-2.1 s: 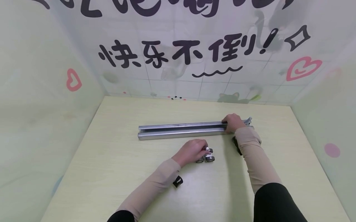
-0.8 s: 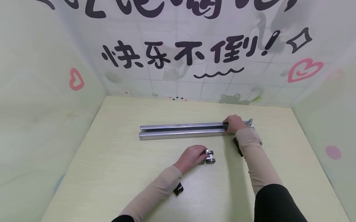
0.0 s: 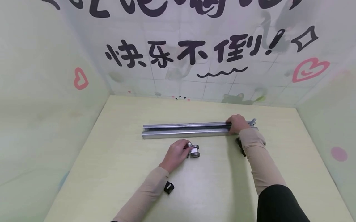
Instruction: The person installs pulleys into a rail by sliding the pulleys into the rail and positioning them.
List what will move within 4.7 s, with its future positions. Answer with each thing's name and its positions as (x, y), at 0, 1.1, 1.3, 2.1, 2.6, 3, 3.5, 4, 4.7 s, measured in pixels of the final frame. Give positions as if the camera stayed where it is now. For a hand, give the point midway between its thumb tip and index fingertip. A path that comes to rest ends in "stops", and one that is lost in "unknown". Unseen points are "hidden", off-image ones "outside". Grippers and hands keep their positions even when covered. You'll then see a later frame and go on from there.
metal four-wheel pulley with bolt: (192, 150) (153, 147) (147, 146) (130, 140) (132, 134) (134, 132) (138, 131) (141, 129) (143, 129)
left hand: (186, 146) (146, 142) (140, 141) (122, 135) (123, 129) (126, 126) (131, 125) (135, 125) (137, 124)

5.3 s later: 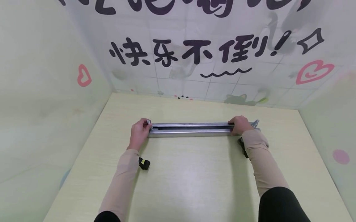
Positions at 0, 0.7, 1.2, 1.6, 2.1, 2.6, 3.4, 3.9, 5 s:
metal four-wheel pulley with bolt: (151, 127) (164, 126) (164, 127) (164, 127) (164, 127) (163, 127) (167, 127) (172, 127) (185, 127)
left hand: (146, 123) (160, 123) (158, 125) (157, 129) stops
right hand: (225, 127) (225, 127) (225, 128) (225, 128) (188, 121) (157, 125) (161, 123) (165, 123) (180, 122)

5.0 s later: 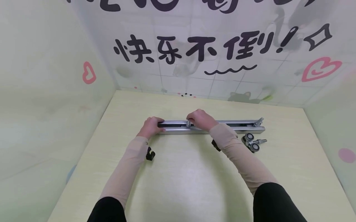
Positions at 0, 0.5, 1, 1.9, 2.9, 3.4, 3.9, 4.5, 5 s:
metal four-wheel pulley with bolt: (189, 125) (198, 125) (203, 125) (211, 124) stops
left hand: (160, 125) (160, 125) (160, 125) (160, 125) (161, 125) (160, 126) (190, 127) (239, 139) (243, 146)
right hand: (184, 120) (193, 120) (198, 119) (207, 119) (230, 125) stops

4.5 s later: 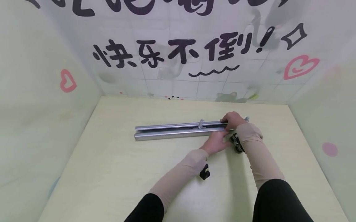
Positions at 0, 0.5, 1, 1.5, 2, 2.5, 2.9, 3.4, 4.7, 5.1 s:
metal four-wheel pulley with bolt: (237, 143) (237, 142) (236, 142) (237, 142) (235, 144) (228, 148) (222, 150) (212, 153) (187, 159) (186, 159)
left hand: (226, 139) (230, 146) (230, 145) (228, 146) (224, 148) (217, 149) (211, 151) (201, 154) (175, 161) (175, 161)

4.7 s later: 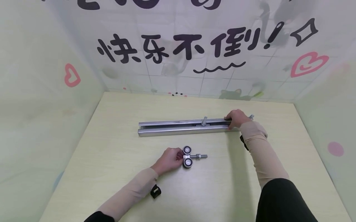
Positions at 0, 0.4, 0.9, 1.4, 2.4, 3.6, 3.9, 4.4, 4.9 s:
left hand: (178, 158) (178, 158) (187, 147) (199, 155) (198, 153) (181, 155) stops

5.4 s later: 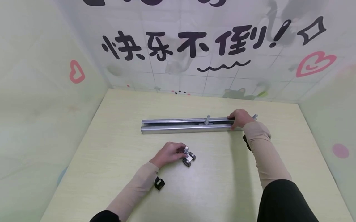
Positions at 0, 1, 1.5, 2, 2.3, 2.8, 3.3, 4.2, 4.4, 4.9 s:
metal four-wheel pulley with bolt: (187, 156) (187, 154) (186, 155) (186, 155) (184, 154) (172, 146) (154, 142) (131, 136) (130, 133) (131, 128)
left hand: (183, 153) (182, 155) (182, 155) (180, 154) (178, 153) (165, 146) (147, 142) (124, 135) (123, 132) (123, 127)

